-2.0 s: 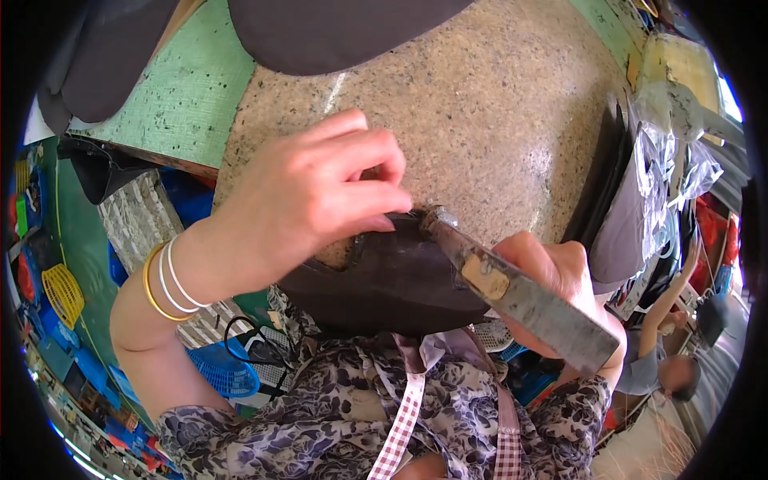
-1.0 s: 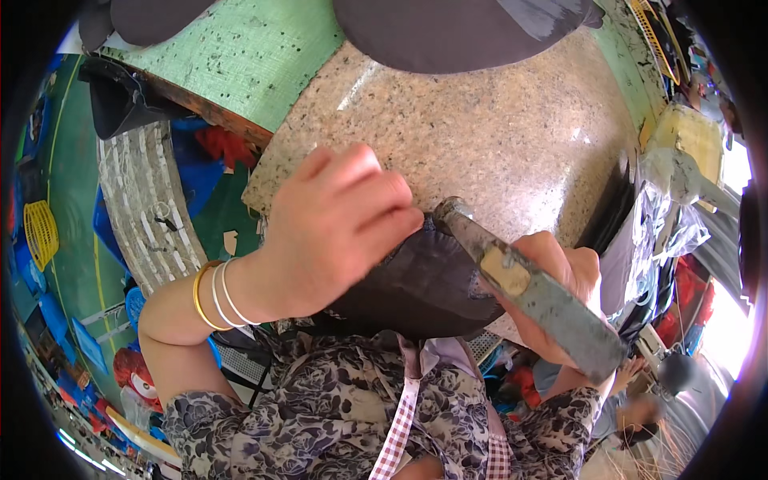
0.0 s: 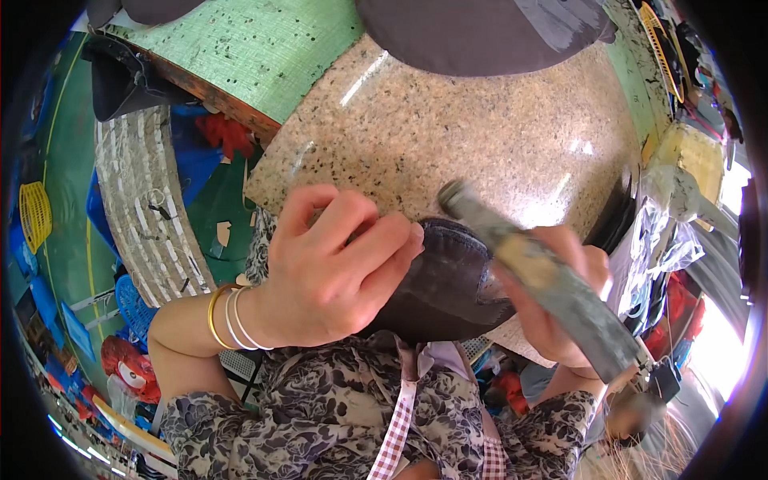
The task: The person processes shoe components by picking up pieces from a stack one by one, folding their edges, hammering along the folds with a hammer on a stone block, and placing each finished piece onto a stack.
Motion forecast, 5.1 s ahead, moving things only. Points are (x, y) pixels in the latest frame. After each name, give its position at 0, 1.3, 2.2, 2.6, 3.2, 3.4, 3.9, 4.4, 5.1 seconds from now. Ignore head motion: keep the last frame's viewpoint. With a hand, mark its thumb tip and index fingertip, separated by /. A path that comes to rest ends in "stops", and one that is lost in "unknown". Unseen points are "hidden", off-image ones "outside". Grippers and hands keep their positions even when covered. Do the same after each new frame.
metal hammer with wooden handle: (534, 271) (552, 255) (513, 288) (522, 291) (524, 295) (506, 299) (600, 312) (643, 343) outside
dark brown shoe upper piece: (426, 292) (412, 276) (405, 295) (400, 297) (408, 301) (401, 304) (448, 285) (617, 276) (617, 276)
left hand: (383, 270)/(413, 240) (400, 255)/(428, 237) (437, 229)/(457, 224) (417, 246)/(441, 232) (414, 272)/(445, 253) (414, 268)/(444, 254) (450, 302)/(490, 306) (575, 159)/(639, 118) unknown
right hand: (486, 283)/(507, 264) (505, 269)/(512, 246) (491, 299)/(494, 288) (492, 300)/(502, 290) (500, 300)/(521, 282) (495, 302)/(504, 287) (569, 315)/(590, 296) (628, 339)/(637, 325) outside/(492, 1)

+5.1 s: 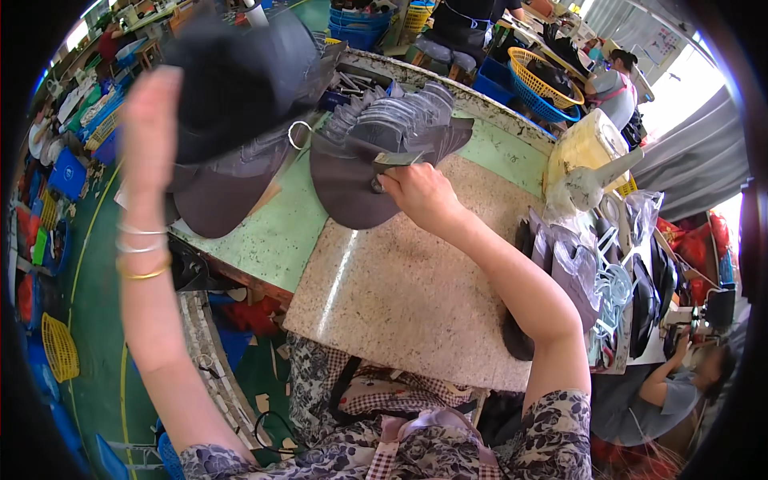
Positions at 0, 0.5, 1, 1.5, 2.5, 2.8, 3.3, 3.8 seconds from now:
metal hammer with wooden handle: (396, 162) (525, 231) (478, 382) (460, 386) (478, 368) (472, 365) (457, 360) (456, 349)
dark brown shoe upper piece: (234, 86) (392, 339) (417, 356) (410, 357) (408, 352) (400, 353) (397, 359) (385, 357)
left hand: (169, 76)/(169, 82) (425, 397)/(431, 364) (420, 341)/(439, 318) (421, 335)/(428, 324) (405, 335)/(422, 322) (401, 336)/(415, 322) (386, 337)/(397, 326) (368, 341)/(375, 328)
right hand: (385, 180)/(388, 180) (493, 253)/(497, 244) (473, 394)/(477, 372) (460, 386)/(461, 369) (462, 374)/(463, 362) (461, 367)/(460, 353) (449, 357)/(457, 343) (434, 359)/(439, 342)

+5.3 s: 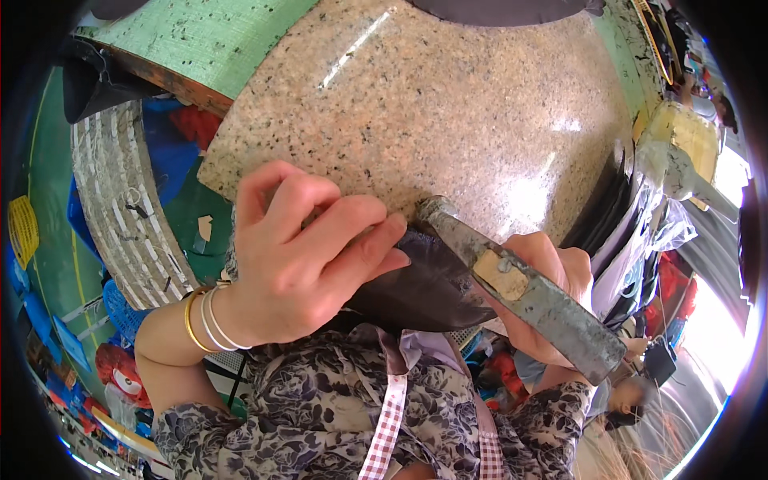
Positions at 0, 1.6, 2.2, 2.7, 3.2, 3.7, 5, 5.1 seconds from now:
metal hammer with wooden handle: (514, 286) (487, 317) (682, 351) (651, 321) (569, 8) outside (494, 375) (509, 385)
dark brown shoe upper piece: (414, 288) (405, 291) (548, 308) (586, 253) stops
dark brown shoe upper piece: (498, 10) (498, 10) (498, 10) (498, 10) outside hidden (486, 287) (470, 308)
left hand: (379, 261)/(393, 229) (383, 292)/(399, 275) (539, 354)/(565, 346) (599, 145)/(636, 104) outside unknown
right hand: (473, 295)/(494, 271) (491, 301)/(500, 286) (672, 351)/(653, 346) (638, 319)/(643, 305) (546, 8)/(548, 1) outside (494, 365)/(510, 351) (505, 380)/(519, 364)

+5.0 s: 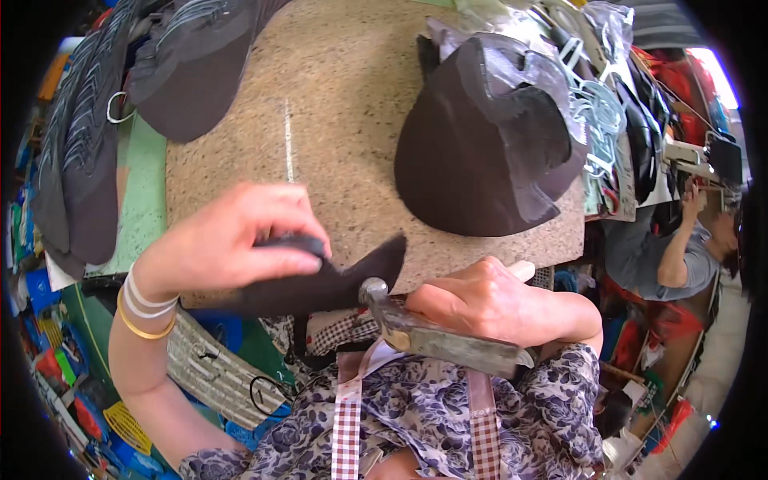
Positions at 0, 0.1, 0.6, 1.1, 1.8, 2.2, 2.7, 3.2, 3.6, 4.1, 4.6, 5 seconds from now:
metal hammer with wooden handle: (430, 341) (451, 345) (406, 298) (429, 267) (396, 281) (384, 267) (370, 266) (382, 271) (378, 272) (364, 269) (371, 254) (373, 255)
dark brown shoe upper piece: (318, 278) (309, 301) (317, 295) (315, 293) (310, 296) (304, 293) (303, 297) (311, 298) (301, 300) (306, 302) (314, 301) (327, 298)
left hand: (309, 263)/(319, 241) (309, 296)/(326, 282) (331, 238)/(336, 220) (321, 249)/(325, 232) (302, 251)/(314, 230) (288, 260)/(296, 230) (283, 254)/(282, 239) (294, 260)/(293, 247) (282, 258)/(280, 245) (280, 269)/(277, 254) (291, 277)/(280, 253) (298, 287)/(288, 260)
right hand: (425, 331)/(433, 310) (444, 342)/(448, 318) (407, 300)/(404, 278) (400, 286)/(412, 259) (386, 280)/(387, 255) (375, 277)/(369, 256) (366, 266)/(365, 248) (370, 271)/(369, 253) (372, 274)/(366, 256) (357, 268)/(351, 253) (358, 273)/(353, 254) (350, 277)/(353, 249)

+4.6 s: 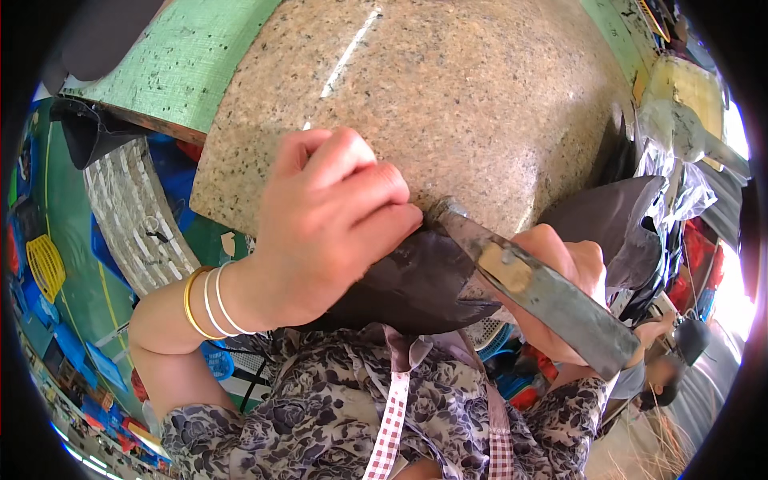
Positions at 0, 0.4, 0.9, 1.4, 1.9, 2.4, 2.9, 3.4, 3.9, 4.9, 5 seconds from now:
metal hammer with wooden handle: (521, 282) (530, 288) (489, 285) (603, 258) (515, 267) (472, 236) (657, 372) (635, 310) (634, 111) (658, 111) (629, 220)
dark brown shoe upper piece: (410, 286) (422, 287) (414, 297) (408, 262) (403, 267) (394, 264) (621, 274) (611, 223) (630, 218) stops
dark brown shoe upper piece: outside outside outside outside outside outside outside outside outside (366, 208) (366, 197)
left hand: (388, 239)/(410, 211) (388, 254)/(412, 224) (381, 285)/(404, 261) (377, 248)/(405, 228) (376, 245)/(398, 216) (372, 242)/(391, 201) (607, 231)/(664, 209) (639, 170)/(658, 148) outside (423, 314)/(451, 266) (429, 277)/(466, 248)
right hand: (485, 285)/(503, 270) (482, 289)/(506, 266) (480, 294)/(486, 267) (528, 249)/(548, 233) (478, 259)/(487, 249) (453, 249)/(465, 235) (649, 353)/(645, 347) (628, 298)/(626, 292) (599, 109)/(590, 88) (609, 107)/(602, 118) (588, 229)/(593, 208)

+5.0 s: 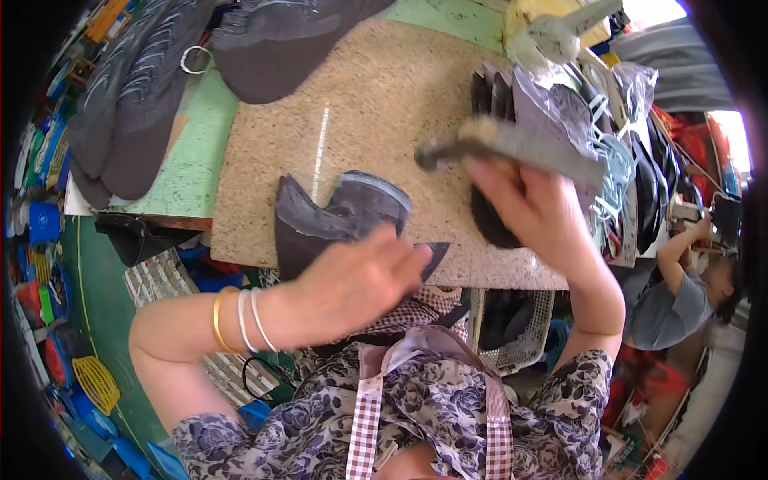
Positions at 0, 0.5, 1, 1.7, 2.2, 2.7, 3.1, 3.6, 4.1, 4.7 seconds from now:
metal hammer with wooden handle: (504, 142) (474, 302) (457, 289) (457, 289) (448, 262) (430, 264) (431, 241) (415, 246) (407, 238) (403, 219)
dark brown shoe upper piece: (336, 230) (355, 268) (354, 279) (358, 280) (356, 273) (347, 278) (344, 275) (340, 276) (353, 276) (359, 270)
left hand: (402, 273)/(417, 239) (378, 241)/(399, 229) (370, 231)/(388, 219) (369, 233)/(385, 216) (351, 238)/(367, 215) (338, 239)/(343, 224) (323, 248)/(330, 231) (320, 247)/(320, 223) (326, 263)/(322, 239) (324, 279)/(323, 249)
right hand: (470, 168)/(472, 155) (455, 311)/(456, 285) (439, 302)/(439, 271) (448, 295)/(437, 269) (434, 268)/(436, 248) (429, 263)/(427, 240) (413, 261)/(409, 243) (399, 257)/(399, 238) (385, 249)/(390, 231) (376, 248)/(381, 226)

